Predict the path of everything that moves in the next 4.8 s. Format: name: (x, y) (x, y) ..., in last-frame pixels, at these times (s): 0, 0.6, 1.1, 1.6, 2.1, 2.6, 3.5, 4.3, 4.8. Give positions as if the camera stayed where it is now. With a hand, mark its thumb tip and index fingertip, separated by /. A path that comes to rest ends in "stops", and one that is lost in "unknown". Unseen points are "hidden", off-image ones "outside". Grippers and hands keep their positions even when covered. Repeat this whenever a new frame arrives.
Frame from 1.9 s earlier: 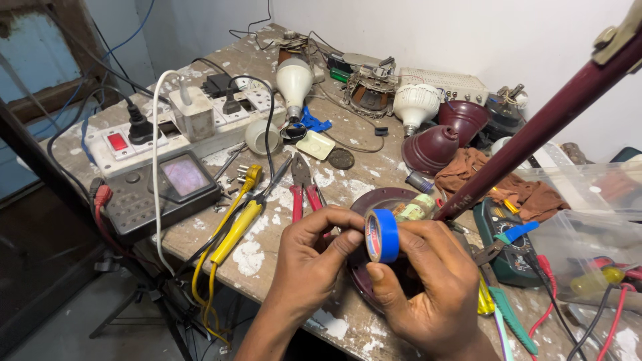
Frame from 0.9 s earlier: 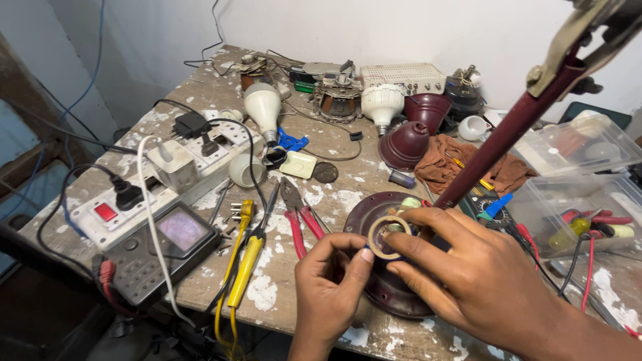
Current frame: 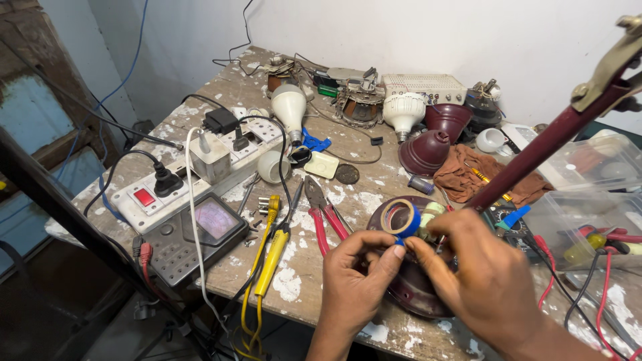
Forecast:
blue electrical tape roll: (400, 218) (386, 214) (372, 228) (371, 243) (373, 267) (373, 253) (361, 229) (372, 227) (368, 234)
thin lamp wire with taped joint: (400, 242) (392, 240) (381, 245) (384, 235) (393, 232) (402, 229) (390, 231) (389, 245) (386, 249)
left hand: (399, 251)/(394, 244) (378, 248)/(384, 242) (375, 249)/(364, 225) (372, 258)/(374, 237) (360, 242)/(371, 250) (387, 277)/(371, 225) (374, 256)/(369, 233) (375, 251)/(359, 206) (376, 247)/(358, 211)
right hand: (416, 247)/(435, 228) (400, 253)/(407, 235) (388, 259)/(390, 242) (385, 254)/(393, 239) (388, 252)/(398, 238) (396, 245)/(407, 235) (389, 252)/(395, 237) (391, 257)/(398, 244) (384, 264)/(394, 249)

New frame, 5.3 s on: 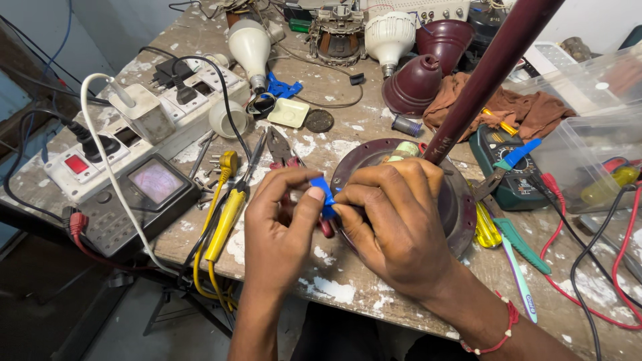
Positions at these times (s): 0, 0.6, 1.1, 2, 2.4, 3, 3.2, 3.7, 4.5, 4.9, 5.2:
blue electrical tape roll: (321, 196) (316, 221) (302, 225) (318, 216) (308, 227) (309, 180) (312, 172) (299, 183) (326, 166) (332, 182) (330, 206)
thin lamp wire with taped joint: (334, 200) (339, 200) (345, 208) (333, 200) (328, 205) (329, 202) (327, 198) (331, 197) (336, 196) stops
left hand: (316, 190)/(316, 170) (306, 220)/(320, 198) (289, 215)/(307, 201) (305, 209)/(324, 198) (291, 205)/(303, 184) (316, 212)/(313, 186) (327, 210)/(320, 185) (325, 207)/(322, 191) (321, 200)/(321, 198) (330, 204)/(328, 185) (326, 204)/(327, 192)
right hand: (336, 213)/(343, 197) (339, 207)/(351, 193) (337, 212)/(347, 197) (335, 212)/(335, 188) (337, 214)/(336, 199) (338, 215)/(336, 194) (335, 212)/(335, 190) (333, 209)/(335, 185) (337, 206)/(346, 184) (339, 203)/(353, 190) (338, 209)/(355, 198)

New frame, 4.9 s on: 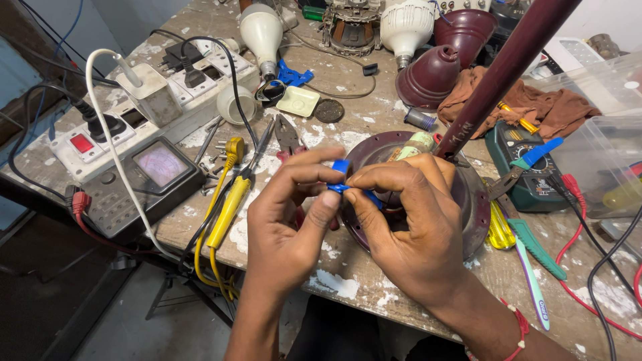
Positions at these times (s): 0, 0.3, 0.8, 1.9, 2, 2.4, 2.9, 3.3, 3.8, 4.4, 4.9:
blue electrical tape roll: (339, 172) (337, 197) (337, 211) (336, 209) (337, 208) (329, 206) (324, 201) (306, 194) (326, 174) (315, 179) (328, 170)
thin lamp wire with taped joint: (343, 188) (344, 191) (342, 193) (352, 189) (351, 188) (357, 184) (351, 181) (341, 192) (365, 189) (336, 200) (345, 194)
left hand: (336, 195)/(335, 176) (332, 195)/(334, 182) (328, 194)/(329, 189) (329, 198)/(333, 182) (334, 203)/(336, 180) (343, 230)/(331, 163) (337, 224)/(329, 173) (298, 181)/(308, 191) (335, 215)/(315, 146) (320, 192)/(314, 199) (336, 199)/(314, 165)
right hand: (346, 195)/(362, 181) (345, 201)/(363, 189) (343, 201)/(355, 188) (348, 195)/(364, 184) (348, 196)/(363, 184) (355, 192)/(370, 181) (355, 188)/(359, 178) (341, 200)/(346, 187) (350, 190)/(358, 177) (336, 212)/(345, 197) (342, 200)/(351, 191)

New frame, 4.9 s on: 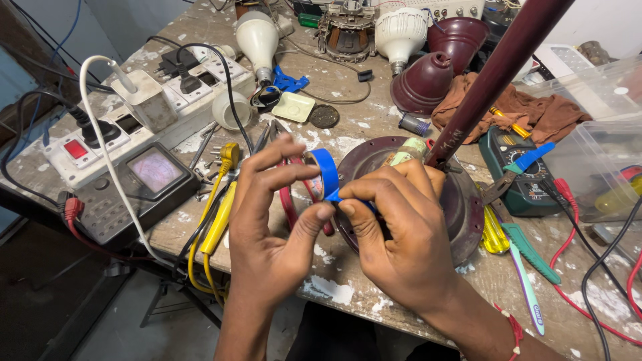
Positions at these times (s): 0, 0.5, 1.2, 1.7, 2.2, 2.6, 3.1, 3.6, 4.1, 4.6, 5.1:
blue electrical tape roll: (321, 175) (331, 206) (324, 200) (336, 221) (347, 242) (333, 233) (341, 237) (366, 215) (381, 209) (353, 174) (340, 182)
thin lamp wire with taped joint: (338, 200) (349, 202) (353, 202) (355, 202) (336, 210) (343, 199) (345, 200) (335, 198) (348, 213) (340, 205) (347, 203)
left hand: (330, 204)/(307, 170) (342, 221)/(334, 186) (342, 222)/(319, 167) (344, 237)/(333, 213) (328, 222)/(333, 217) (321, 205)/(329, 208) (327, 204)/(333, 207) (331, 205)/(336, 195) (350, 225)/(348, 202) (341, 218)/(335, 201) (331, 208)/(320, 206)
right hand: (335, 206)/(344, 197) (342, 205)/(352, 198) (341, 203)/(341, 183) (344, 207)/(353, 198) (337, 214)/(345, 194) (331, 252)/(365, 234) (343, 269)/(355, 247) (381, 237)/(385, 225) (414, 205)/(390, 217) (351, 183)/(348, 174) (350, 157)/(365, 171)

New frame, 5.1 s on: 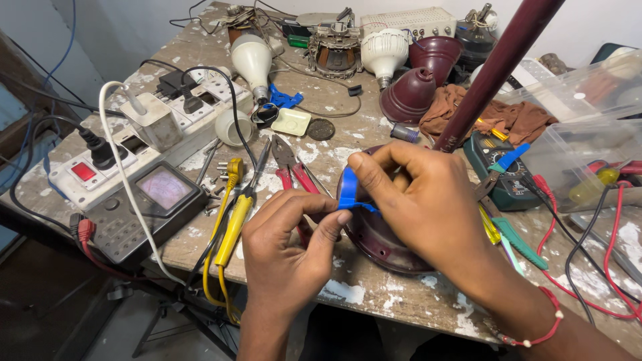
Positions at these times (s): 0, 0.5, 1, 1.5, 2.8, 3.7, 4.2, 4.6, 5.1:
blue electrical tape roll: (348, 188) (343, 200) (346, 220) (343, 216) (397, 205) (367, 203) (370, 198) (355, 172) (349, 178)
thin lamp wire with taped joint: (359, 206) (344, 205) (339, 203) (339, 202) (361, 208) hidden hidden (353, 197) hidden
left hand: (344, 211)/(334, 210) (337, 203)/(326, 210) (333, 204)/(324, 206) (331, 205)/(328, 198) (366, 221)/(358, 203) (336, 202)/(335, 203) (337, 205)/(335, 206) (344, 209)/(342, 194) (343, 203)/(339, 186)
right hand: (357, 164)/(370, 176) (350, 217)/(350, 195) (351, 214)/(350, 195) (350, 211)/(360, 194) (381, 191)/(384, 176) (371, 211)/(377, 166) (347, 235)/(388, 175) (366, 193)/(375, 178) (359, 201)/(360, 164)

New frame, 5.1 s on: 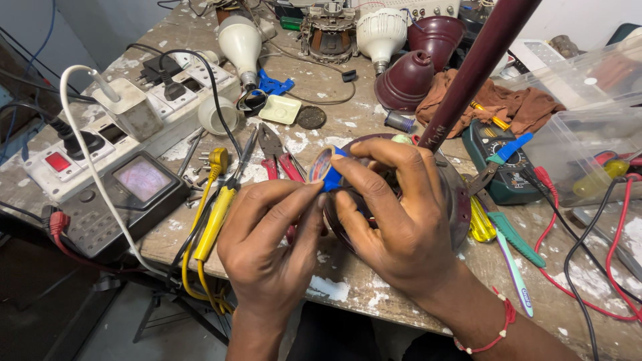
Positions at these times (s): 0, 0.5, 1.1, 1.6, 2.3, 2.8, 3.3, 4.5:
blue electrical tape roll: (327, 170) (330, 202) (334, 219) (324, 191) (345, 219) (352, 236) (342, 241) (372, 230)
thin lamp wire with taped joint: hidden hidden hidden (335, 189) (343, 187) (355, 204) (347, 200) (352, 198)
left hand: (321, 197)/(314, 179) (319, 199)/(316, 177) (316, 198)/(316, 194) (313, 194)/(314, 181) (318, 194)/(320, 190) (329, 210)/(335, 212) (320, 207)/(326, 206) (338, 206)/(339, 209)
right hand: (339, 194)/(338, 155) (350, 201)/(332, 172) (339, 205)/(339, 190) (333, 222)/(344, 203) (343, 243)/(354, 227) (357, 263)/(367, 243) (363, 269)/(360, 244) (350, 225)/(359, 222)

